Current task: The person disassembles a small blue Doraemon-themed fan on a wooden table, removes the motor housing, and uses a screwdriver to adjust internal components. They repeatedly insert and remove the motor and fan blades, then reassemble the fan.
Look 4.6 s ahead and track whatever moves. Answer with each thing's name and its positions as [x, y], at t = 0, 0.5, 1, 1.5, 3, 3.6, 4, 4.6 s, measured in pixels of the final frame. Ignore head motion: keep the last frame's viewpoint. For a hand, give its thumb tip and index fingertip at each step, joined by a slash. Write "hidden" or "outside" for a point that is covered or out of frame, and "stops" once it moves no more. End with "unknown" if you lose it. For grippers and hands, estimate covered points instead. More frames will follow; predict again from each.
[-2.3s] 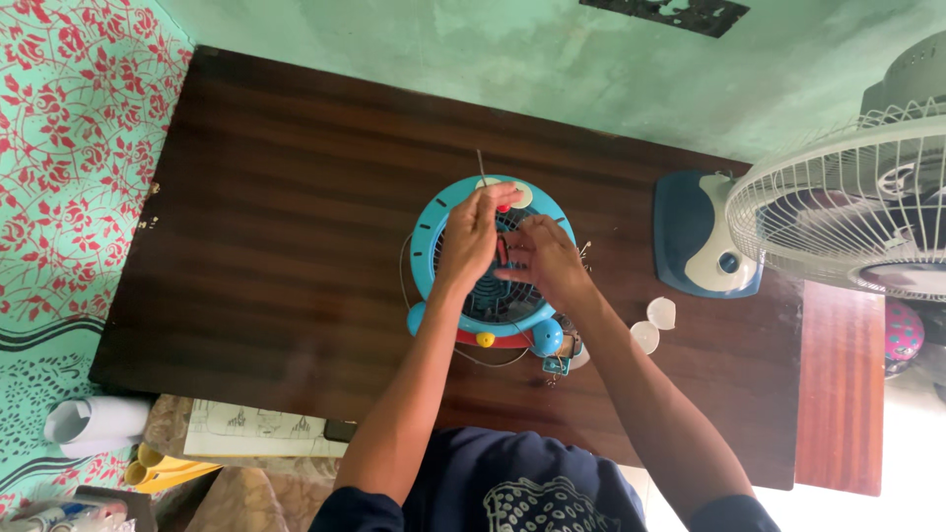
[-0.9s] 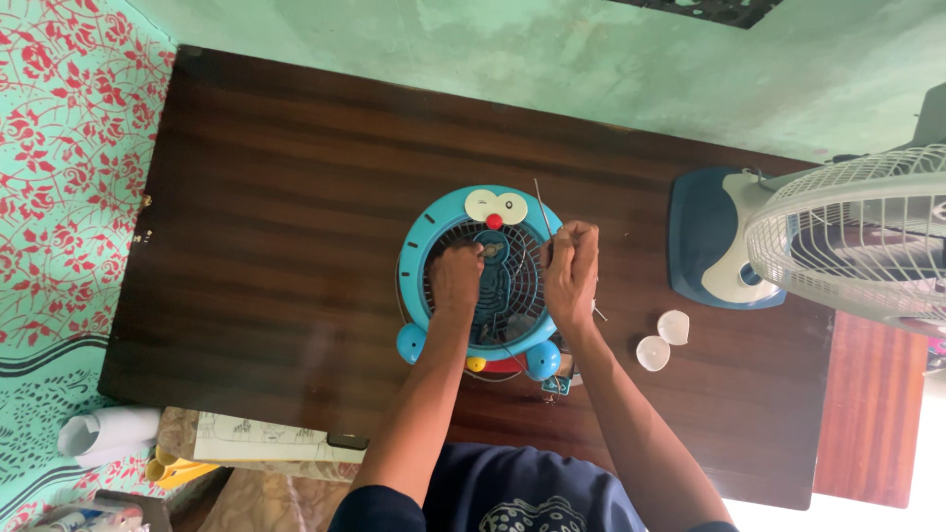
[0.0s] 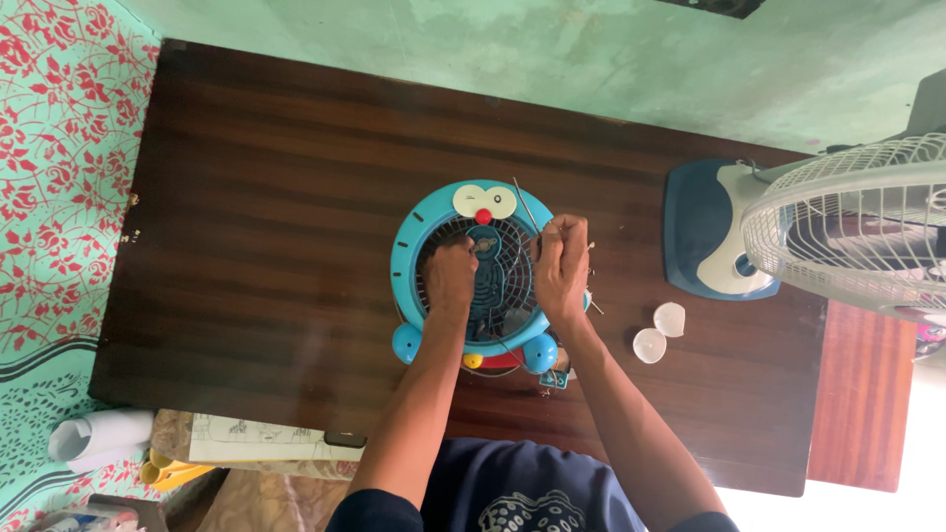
left hand: [473, 252]/[471, 245] [472, 252]/[471, 244] [472, 254]/[470, 239] [471, 253]/[470, 239] [411, 229]/[368, 215] [425, 249]/[396, 231] [425, 249]/[401, 232] [425, 249]/[405, 231]
right hand: [554, 224]/[549, 228] [553, 225]/[549, 229] [552, 227]/[548, 230] [552, 228]/[547, 231] [472, 253]/[476, 248] [479, 244]/[480, 242] [482, 247]/[485, 243] [484, 245]/[477, 240]

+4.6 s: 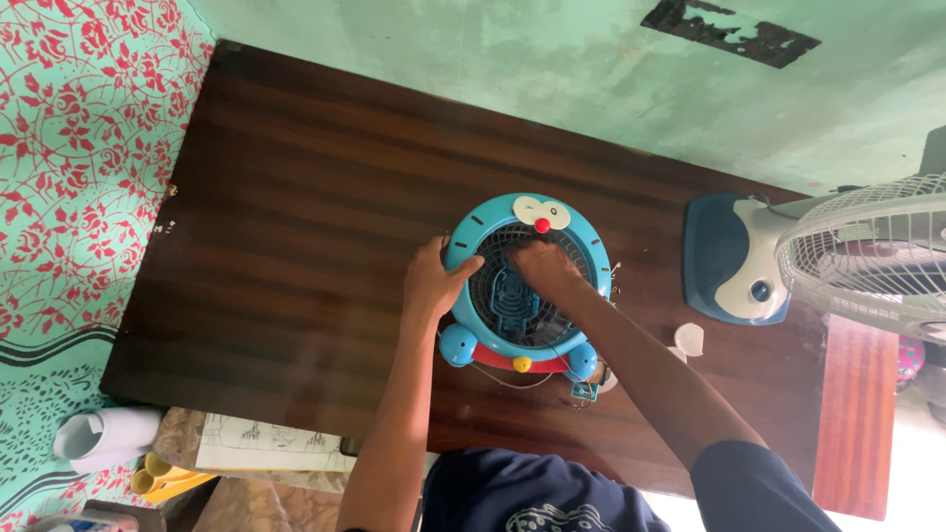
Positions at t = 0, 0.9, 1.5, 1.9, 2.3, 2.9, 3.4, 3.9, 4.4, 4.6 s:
screwdriver with red and black handle: hidden hidden [510, 257] [611, 271] [543, 259] [533, 261] stops
left hand: [480, 260]/[455, 242] [479, 259]/[449, 240] [495, 186]/[525, 184] [508, 280]/[511, 258] [494, 263]/[500, 249] [505, 267]/[503, 265] [513, 266]/[508, 266] [509, 255]/[509, 261] stops
right hand: [522, 263]/[514, 257] [514, 261]/[513, 259] [540, 281]/[521, 260] [607, 278]/[602, 261] [569, 270]/[548, 258] [561, 268]/[544, 258] [564, 271]/[544, 258] [559, 266]/[544, 257] [570, 273]/[543, 255] [561, 266]/[543, 256]

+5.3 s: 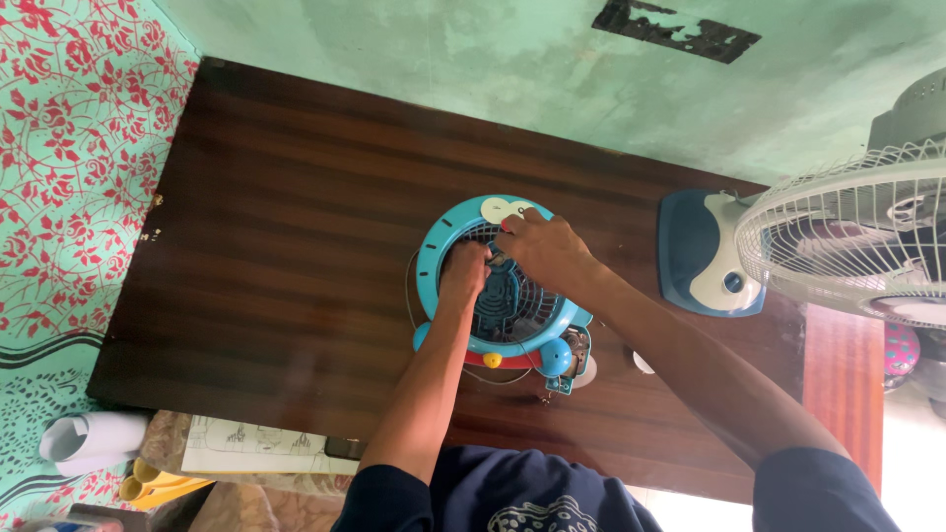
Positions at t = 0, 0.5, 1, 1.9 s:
right hand: [523, 255]/[508, 244] [494, 247]/[504, 229] [504, 249]/[522, 235] [513, 262]/[521, 241]

